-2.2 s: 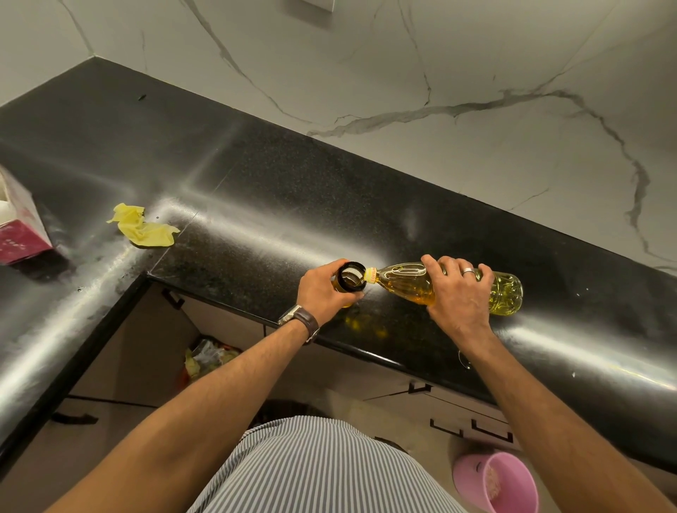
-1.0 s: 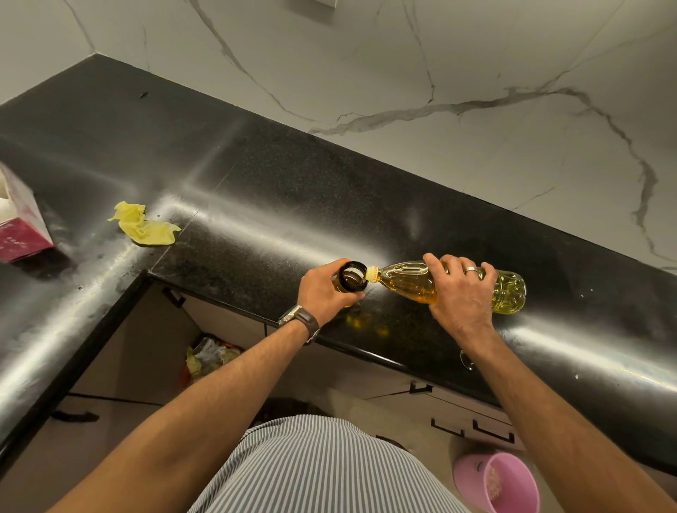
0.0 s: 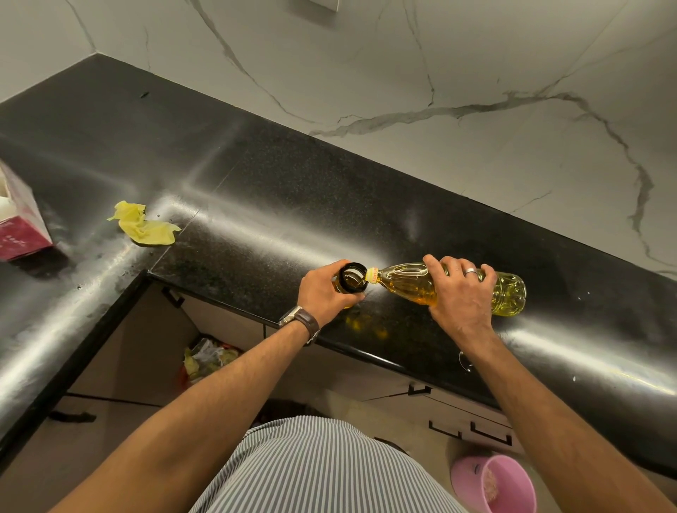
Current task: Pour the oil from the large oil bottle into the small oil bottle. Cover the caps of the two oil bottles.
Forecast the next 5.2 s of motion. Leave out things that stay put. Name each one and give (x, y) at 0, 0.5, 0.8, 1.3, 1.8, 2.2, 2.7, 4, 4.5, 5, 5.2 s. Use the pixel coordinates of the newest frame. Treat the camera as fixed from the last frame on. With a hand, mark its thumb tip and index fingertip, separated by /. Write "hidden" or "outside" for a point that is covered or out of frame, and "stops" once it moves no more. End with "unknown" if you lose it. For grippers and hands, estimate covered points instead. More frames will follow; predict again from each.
large clear plastic oil bottle: (446, 287) (447, 286) (446, 286) (447, 285) (447, 286) (446, 288) (440, 299) (452, 280) (455, 294) (449, 295) (449, 296)
small glass oil bottle: (351, 285) (351, 284) (351, 285) (352, 285) (352, 285) (352, 285) (352, 285) (363, 286) (367, 285) stops
right hand: (435, 304)/(433, 260) (433, 305)/(433, 259) (432, 304)/(433, 259) (434, 305)/(434, 259) (434, 304)/(434, 259) (432, 306)/(433, 261) (421, 319)/(430, 268) (427, 285)/(459, 258) (428, 303)/(459, 274) (425, 307)/(452, 278) (426, 309)/(452, 281)

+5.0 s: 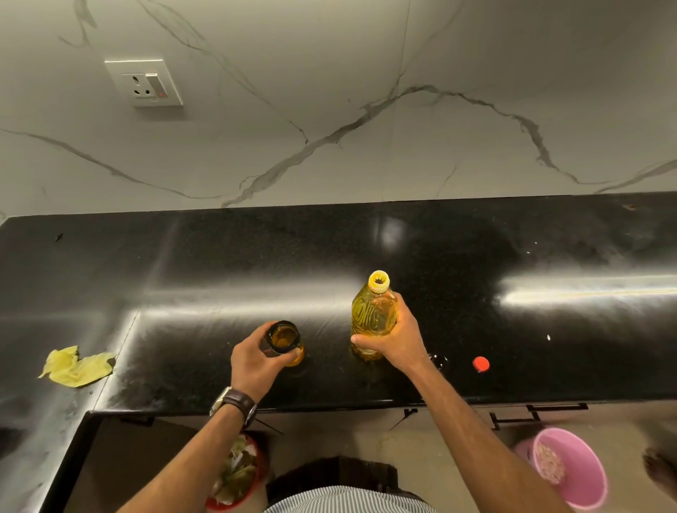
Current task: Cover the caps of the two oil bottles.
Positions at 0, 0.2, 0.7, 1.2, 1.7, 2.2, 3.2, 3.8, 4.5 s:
black bottle cap: (438, 364) (438, 364) (438, 364) (427, 372) (298, 337) (284, 333) stops
red bottle cap: (481, 364) (481, 364) (481, 364) (481, 364) (481, 364) (481, 364) (481, 364) (480, 363) (437, 306)
left hand: (296, 358)/(284, 329) (297, 357)/(285, 328) (299, 357)/(284, 327) (299, 356)/(285, 329) (297, 354)/(284, 328) (295, 349)/(284, 326) (296, 366)/(271, 339) (392, 360)/(355, 322) (397, 306)/(369, 279)
right hand: (352, 341)/(375, 297) (353, 342)/(376, 300) (410, 355)/(430, 322) (418, 374)/(426, 366) (282, 339)/(292, 329) (269, 333)/(278, 323) (282, 364)/(293, 330) (464, 366)/(478, 344) (434, 315)/(427, 295)

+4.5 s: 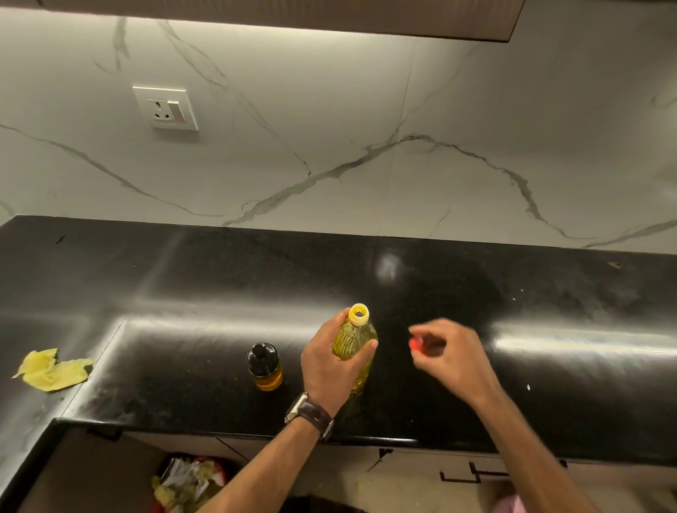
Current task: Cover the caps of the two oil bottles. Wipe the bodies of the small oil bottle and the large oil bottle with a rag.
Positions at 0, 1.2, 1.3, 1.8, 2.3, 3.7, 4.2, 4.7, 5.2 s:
red bottle cap: (416, 344) (358, 308) (357, 310) (359, 312) (355, 308) hidden hidden (361, 312) (361, 312)
yellow rag: (52, 371) (52, 371) (52, 371) (52, 371) (52, 371) (52, 371) (37, 365) (91, 308) (188, 356)
right hand: (411, 352)/(406, 332) (338, 321)/(351, 291) (342, 325)/(340, 288) (338, 319)/(364, 302) (333, 296)/(372, 318) unknown

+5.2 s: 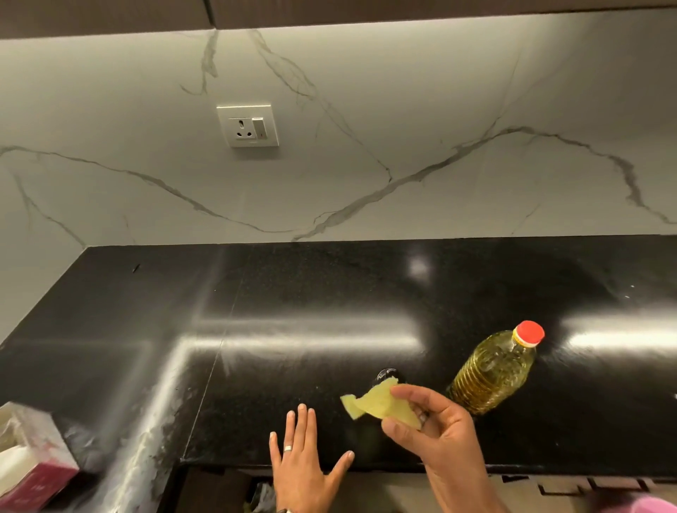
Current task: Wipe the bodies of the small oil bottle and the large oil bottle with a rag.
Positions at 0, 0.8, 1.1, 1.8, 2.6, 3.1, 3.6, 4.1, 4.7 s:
small glass oil bottle: (387, 389) (386, 399) (391, 394) (387, 396) (378, 395) (374, 400) (381, 389) (387, 392) (386, 397)
yellow rag: (382, 403) (407, 359) (399, 381) (402, 379) (372, 366) (374, 372) (382, 367) (403, 377) (399, 377)
left hand: (352, 447)/(315, 425) (395, 407)/(374, 369) (392, 396)/(388, 363) (404, 386)/(389, 361) (400, 388)/(386, 365) (388, 389)/(384, 368) (402, 394)/(387, 368) (402, 391)/(386, 365) (392, 388)/(384, 368)
right hand: (395, 447)/(393, 396) (405, 354)/(408, 332) (394, 389)/(389, 352) (402, 385)/(397, 370) (398, 422)/(384, 380) (378, 396)/(378, 378) (380, 361)/(384, 359) (410, 393)/(402, 381) (406, 384)/(399, 368)

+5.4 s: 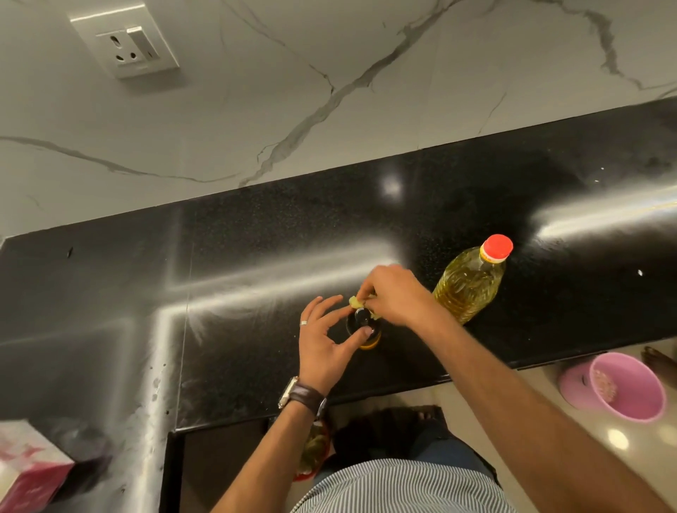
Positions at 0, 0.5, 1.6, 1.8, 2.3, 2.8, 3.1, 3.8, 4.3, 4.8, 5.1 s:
yellow rag: (359, 305) hidden (386, 332) (395, 326) (380, 333) (382, 348) (375, 318) (342, 320) (376, 333) (343, 327) (387, 334)
left hand: (368, 329)/(355, 307) (360, 329)/(333, 301) (361, 329)/(351, 289) (366, 331)/(356, 294) (365, 331)/(355, 302) stops
right hand: (365, 298)/(357, 295) (336, 329)/(325, 308) (392, 338)/(396, 332) (394, 328)/(398, 313) (386, 335)/(386, 321) (383, 353)/(380, 336) (386, 335)/(380, 307) (369, 307)/(345, 313) (364, 351)/(369, 321) (373, 338)/(354, 321) (389, 336)/(385, 314)

